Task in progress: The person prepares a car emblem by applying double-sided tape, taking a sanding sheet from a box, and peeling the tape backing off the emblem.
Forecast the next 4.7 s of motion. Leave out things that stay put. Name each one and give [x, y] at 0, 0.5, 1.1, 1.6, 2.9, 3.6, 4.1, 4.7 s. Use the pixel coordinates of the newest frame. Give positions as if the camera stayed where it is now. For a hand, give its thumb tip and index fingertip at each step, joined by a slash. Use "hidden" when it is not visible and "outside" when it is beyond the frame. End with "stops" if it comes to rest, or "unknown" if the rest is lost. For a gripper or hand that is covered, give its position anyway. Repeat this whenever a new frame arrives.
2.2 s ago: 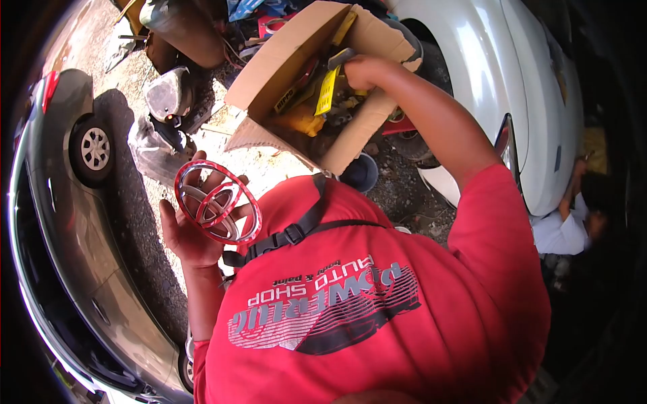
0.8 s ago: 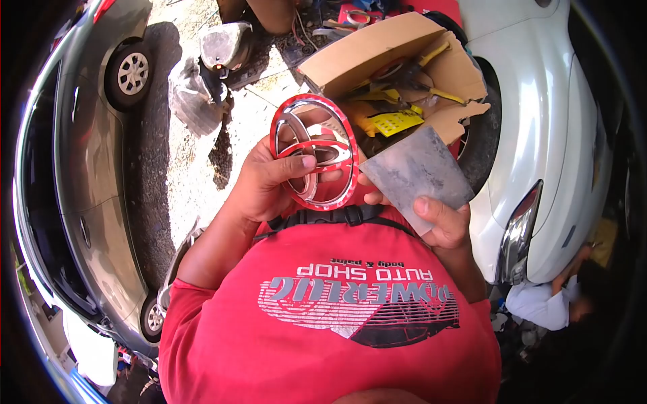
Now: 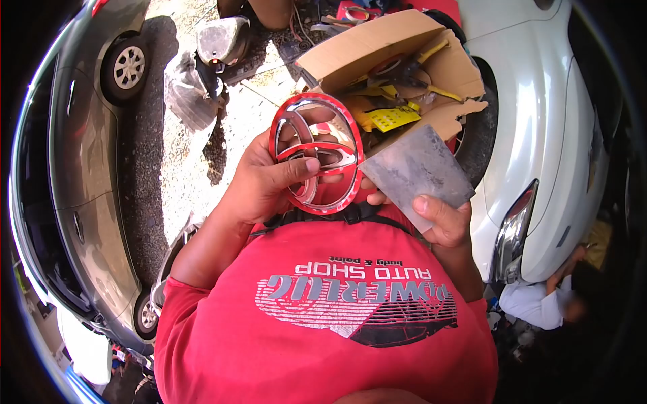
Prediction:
oval car emblem with red tape: [316, 154] [315, 156] [312, 162] [311, 161] [327, 170] [335, 170] [339, 162] [333, 154]
gray rectangular sheet: [419, 176] [417, 178] [414, 182] [419, 184] [417, 177] [415, 169] [429, 159] [451, 143]
left hand: [319, 162]/[323, 119] [318, 166]/[323, 119] [315, 172]/[322, 125] [314, 170]/[320, 122] [333, 188]/[335, 167] [340, 182]/[343, 167] [346, 173]/[343, 161] [315, 118]/[328, 105]
right hand: [422, 204]/[393, 152] [419, 208]/[392, 156] [419, 207]/[389, 160] [418, 210]/[391, 157] [425, 206]/[405, 175] [426, 201]/[406, 170] [439, 189]/[416, 151] [452, 172]/[425, 109]

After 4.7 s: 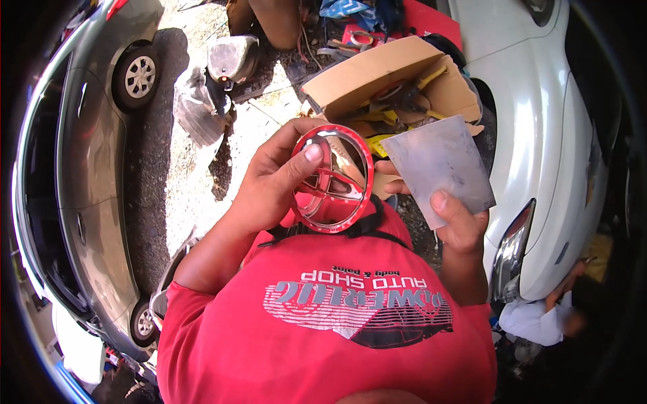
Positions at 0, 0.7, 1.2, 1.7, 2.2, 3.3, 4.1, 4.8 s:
oval car emblem with red tape: [332, 179] [326, 182] [308, 187] [299, 192] [299, 192] [307, 198] stops
gray rectangular sheet: [439, 169] [428, 173] [403, 179] [391, 180] [391, 182] [401, 189] stops
left hand: [316, 146]/[329, 134] [328, 150]/[345, 128] [317, 170]/[306, 133] [315, 174]/[310, 148] [312, 181]/[308, 150] [319, 181]/[315, 157] [320, 176]/[316, 153] [322, 182]/[316, 152]
right hand: [438, 195]/[417, 137] [431, 206]/[410, 148] [408, 207]/[384, 151] [398, 212]/[367, 160] [397, 212]/[368, 159] [407, 221]/[377, 170] [417, 218]/[380, 170] [414, 218]/[380, 173]

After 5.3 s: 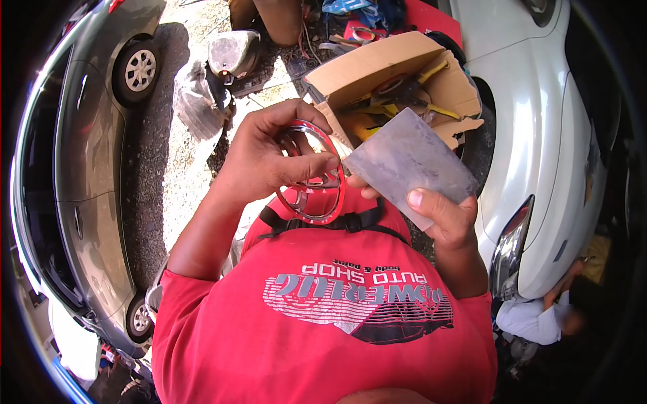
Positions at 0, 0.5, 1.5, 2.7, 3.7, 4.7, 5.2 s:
oval car emblem with red tape: [312, 178] [313, 179] [313, 179] [315, 179] [312, 176] [249, 230] [238, 221]
gray rectangular sheet: [410, 166] [410, 167] [411, 170] [413, 171] [409, 163] [291, 180] [328, 123]
left hand: [327, 164]/[322, 135] [326, 165]/[321, 136] [327, 164]/[322, 137] [332, 163]/[323, 136] [334, 158]/[326, 132] [240, 207]/[225, 187] [227, 193]/[227, 191]
right hand: [418, 197]/[384, 154] [418, 197]/[383, 152] [419, 201]/[385, 154] [421, 201]/[387, 151] [423, 197]/[388, 149] [318, 199]/[270, 167] [355, 101]/[321, 110]

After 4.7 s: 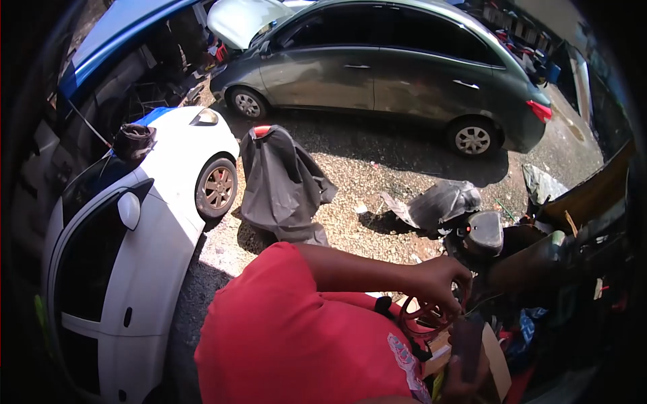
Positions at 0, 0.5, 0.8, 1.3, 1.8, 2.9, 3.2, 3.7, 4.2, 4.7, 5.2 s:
oval car emblem with red tape: [429, 313] [441, 309] [455, 344] [450, 361] stops
gray rectangular sheet: [466, 343] [483, 353] [497, 377] [491, 388] [500, 379] [501, 372] [501, 371] [501, 371] [500, 373] [499, 377] [499, 382]
left hand: [452, 313]/[460, 299] [462, 304]/[458, 300] [480, 338]/[474, 333] [469, 361]/[468, 364] [469, 362]/[470, 365] [468, 361]/[471, 360] stops
right hand: [457, 360]/[471, 329] [495, 365]/[488, 347] [488, 388]/[494, 371] [471, 391]/[478, 383] [479, 379]/[489, 375] [482, 372]/[487, 369] [483, 372]/[489, 368] [482, 372]/[489, 368] [481, 373]/[488, 369] [476, 375]/[487, 372] [477, 375]/[491, 374]

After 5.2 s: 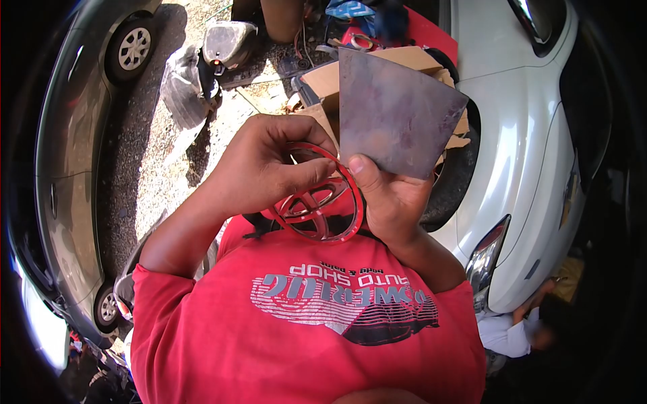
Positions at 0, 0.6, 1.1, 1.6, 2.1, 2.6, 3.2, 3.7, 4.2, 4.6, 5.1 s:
oval car emblem with red tape: [316, 195] [317, 193] [320, 191] [320, 192] [322, 194] [323, 192] [325, 191] [325, 192] [325, 194] [327, 190] [331, 192]
gray rectangular sheet: [397, 113] [399, 105] [401, 105] [402, 109] [402, 108] [408, 109] [406, 108] [399, 107] [393, 106] [401, 104] [411, 106]
left hand: [329, 169]/[327, 161] [331, 165]/[329, 161] [334, 166]/[331, 160] [335, 166]/[331, 161] [336, 168]/[333, 166] [337, 167]/[334, 163] [337, 164]/[335, 162] [337, 166]/[337, 162] [339, 165]/[338, 164] [340, 162]/[339, 160] [345, 168]/[349, 162]
right hand: [360, 160]/[371, 127] [363, 154]/[373, 118] [361, 156]/[371, 127] [367, 155]/[373, 126] [366, 155]/[378, 118] [372, 154]/[382, 123] [367, 154]/[381, 118] unknown

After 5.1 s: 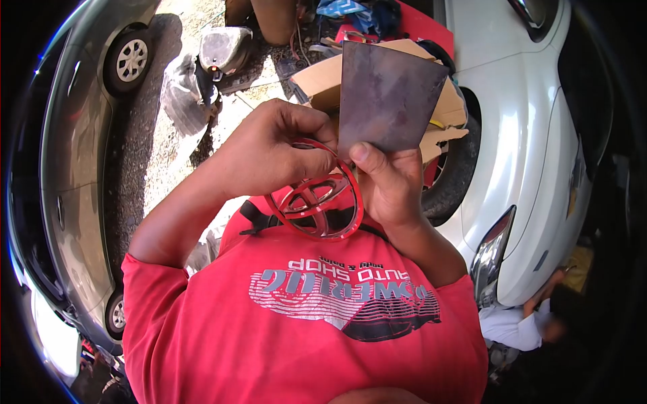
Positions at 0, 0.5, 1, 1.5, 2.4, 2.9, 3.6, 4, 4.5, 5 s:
oval car emblem with red tape: [316, 191] [316, 194] [321, 194] [330, 198] [340, 205] stops
gray rectangular sheet: [390, 98] [394, 114] [387, 103] [380, 103] [388, 106] [394, 107] [392, 117] [394, 119] [394, 119] [389, 115]
right hand: [360, 148]/[360, 109] [356, 155]/[365, 120] [358, 147]/[367, 115] [358, 141]/[357, 115] [361, 142]/[362, 122] [365, 142]/[371, 117] [369, 158]/[370, 131] [367, 155]/[373, 133] [368, 154]/[371, 134] [365, 153]/[367, 130]

